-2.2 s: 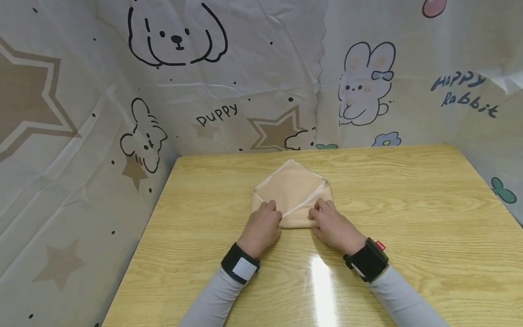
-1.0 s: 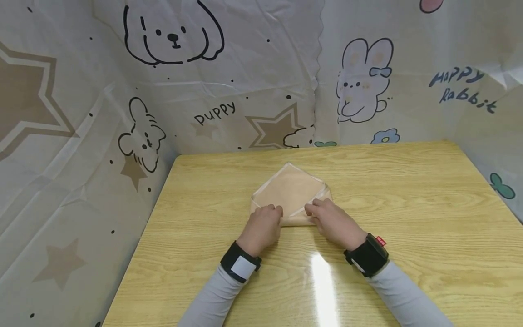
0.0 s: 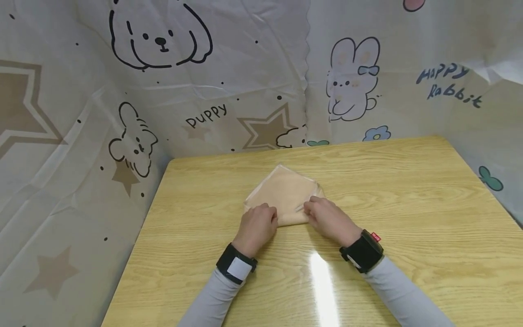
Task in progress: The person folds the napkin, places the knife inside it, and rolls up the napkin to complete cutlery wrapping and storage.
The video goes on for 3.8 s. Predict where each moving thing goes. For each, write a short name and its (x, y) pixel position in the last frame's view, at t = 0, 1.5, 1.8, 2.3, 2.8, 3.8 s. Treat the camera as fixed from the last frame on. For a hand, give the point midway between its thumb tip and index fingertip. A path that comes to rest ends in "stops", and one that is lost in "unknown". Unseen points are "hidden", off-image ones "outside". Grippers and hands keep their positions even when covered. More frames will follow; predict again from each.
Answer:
peach cloth napkin with white trim: (284, 200) (285, 207) (285, 208) (285, 209) (285, 212) (286, 214)

